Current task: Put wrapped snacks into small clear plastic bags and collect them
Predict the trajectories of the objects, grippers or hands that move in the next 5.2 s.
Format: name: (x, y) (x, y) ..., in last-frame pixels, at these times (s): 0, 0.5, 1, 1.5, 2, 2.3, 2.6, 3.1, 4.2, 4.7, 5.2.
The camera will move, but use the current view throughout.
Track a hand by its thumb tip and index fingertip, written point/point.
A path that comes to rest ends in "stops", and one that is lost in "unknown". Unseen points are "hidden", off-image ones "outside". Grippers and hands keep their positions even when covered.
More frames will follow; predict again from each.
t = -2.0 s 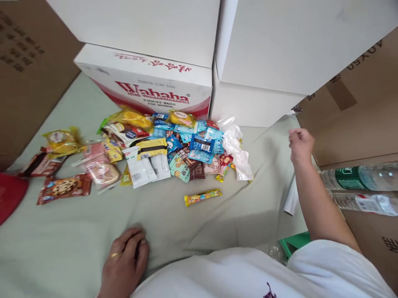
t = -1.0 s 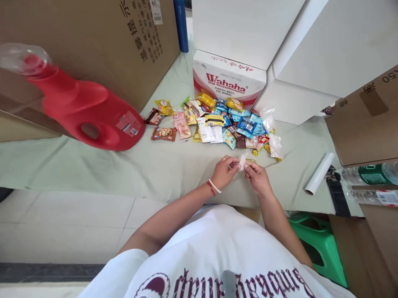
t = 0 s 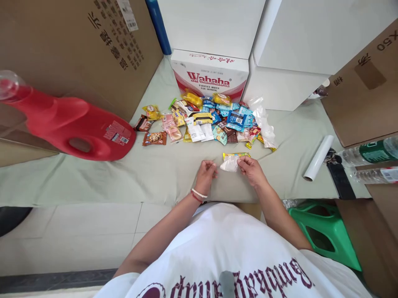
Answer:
clear plastic bag: (229, 164) (227, 163) (227, 164) (216, 166) (214, 161) (215, 158) (206, 171) (217, 163) (217, 169) (217, 174) (212, 178)
left hand: (218, 164)/(214, 166) (226, 167)/(224, 169) (214, 171)/(205, 161) (208, 157)/(204, 164) (204, 161)/(203, 169) (204, 163)/(197, 169) (199, 168)/(193, 165) (195, 162)/(192, 161) (206, 167)/(203, 172) (197, 162)/(198, 172) (190, 160)/(193, 170)
right hand: (235, 160)/(238, 164) (228, 167)/(229, 165) (233, 165)/(237, 166) (247, 159)/(246, 158) (228, 164)/(226, 166) (222, 163)/(224, 162) (231, 156)/(228, 155) (233, 163)/(237, 165) (224, 164)/(231, 166) (230, 165)/(233, 171) (220, 175)/(225, 181)

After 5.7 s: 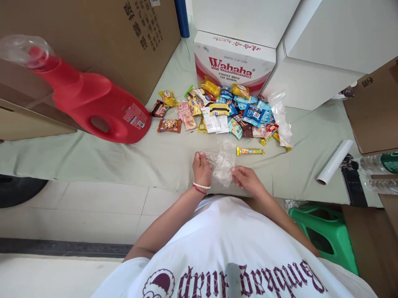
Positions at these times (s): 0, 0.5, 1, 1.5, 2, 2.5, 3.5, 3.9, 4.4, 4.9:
clear plastic bag: (223, 166) (222, 165) (226, 165) (232, 166) (229, 166) (224, 169) stops
white snack packets: (216, 118) (216, 118) (216, 118) (216, 118) (216, 118) (212, 117) (224, 161) (227, 162) (224, 165) (225, 168)
left hand: (203, 150)/(204, 159) (204, 150)/(207, 158) (206, 148)/(205, 159) (206, 150)/(201, 150) (217, 177)/(213, 157) (218, 181)/(214, 162) (213, 179)/(209, 162) (209, 178)/(205, 160) (209, 178)/(205, 161) (194, 182)/(197, 168)
right hand: (234, 168)/(235, 176) (226, 173)/(231, 178) (244, 172)/(246, 178) (260, 169)/(262, 171) (270, 176)/(274, 182) (210, 119)/(225, 111) (225, 170)/(229, 154) (229, 167)/(233, 156) (230, 174)/(232, 164) (237, 179)/(237, 163)

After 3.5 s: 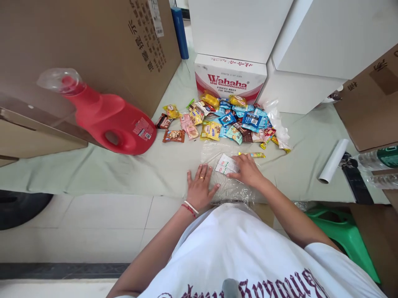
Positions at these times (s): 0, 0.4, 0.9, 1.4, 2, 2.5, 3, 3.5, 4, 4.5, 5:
clear plastic bag: (227, 175) (227, 175) (227, 175) (227, 175) (224, 164) (221, 162) (225, 170) (223, 171) (234, 169) (224, 167) (228, 171)
white snack packets: (226, 166) (230, 166) (227, 169) (228, 172) (229, 171) (231, 171) (227, 172) (224, 171) (234, 169) (224, 167) (228, 171)
left hand: (217, 183)/(212, 167) (214, 183)/(208, 166) (213, 183)/(208, 167) (199, 188)/(201, 174) (198, 164)/(197, 165) (217, 177)/(225, 169) (222, 175)/(228, 170) (203, 167)/(198, 165) (228, 170)/(231, 171) (227, 170)/(221, 163) (228, 167)/(226, 164)
right hand: (228, 174)/(231, 159) (232, 171)/(235, 160) (233, 177)/(234, 168) (241, 182)/(240, 167) (251, 167)/(250, 169) (227, 151)/(227, 143) (231, 170)/(225, 169) (231, 180)/(223, 178) (242, 168)/(239, 162) (234, 168)/(231, 168) (236, 168)/(232, 165)

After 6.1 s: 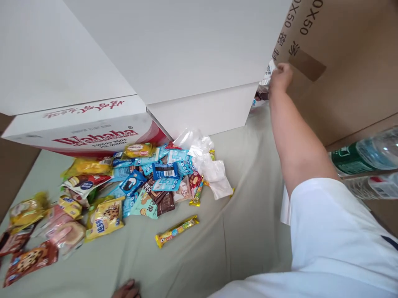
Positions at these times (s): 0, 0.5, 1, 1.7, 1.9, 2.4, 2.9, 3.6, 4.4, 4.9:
clear plastic bag: (216, 177) (216, 177) (215, 178) (140, 295) outside (124, 291) (123, 283) outside outside outside

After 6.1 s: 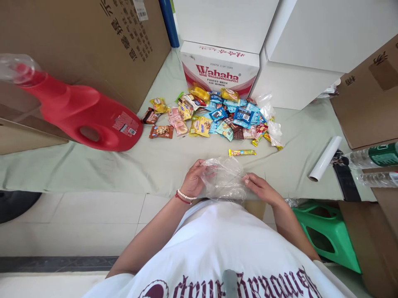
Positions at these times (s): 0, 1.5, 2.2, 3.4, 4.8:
clear plastic bag: (223, 178) (216, 166) (214, 170) stops
pink snack packet: (180, 127) (180, 127) (180, 127) (193, 138) hidden
left hand: (209, 165)/(206, 166) (191, 140)/(188, 142) (206, 172)/(204, 156) (208, 180)/(204, 163) (201, 177)/(198, 162)
right hand: (246, 179)/(246, 180) (242, 155)/(242, 159) (202, 123)/(204, 126) (196, 146)/(194, 135) unknown

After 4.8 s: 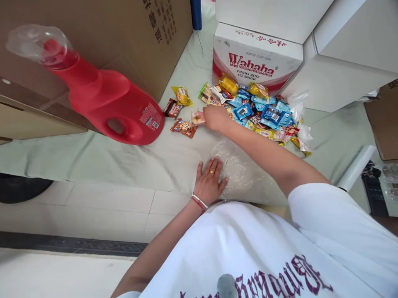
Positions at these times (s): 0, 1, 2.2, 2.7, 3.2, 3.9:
clear plastic bag: (239, 172) (239, 172) (232, 158) (227, 163) (246, 169) (242, 170)
pink snack packet: hidden (234, 164) (238, 165) (230, 165) (237, 167) (240, 171)
pink snack packet: hidden (234, 164) (238, 165) (230, 166) (237, 168) (241, 171)
left hand: (226, 178)/(223, 162) (220, 181)/(215, 162) (217, 152)/(214, 151) (219, 155)/(217, 149) (231, 161)/(236, 160) (239, 169)/(234, 166)

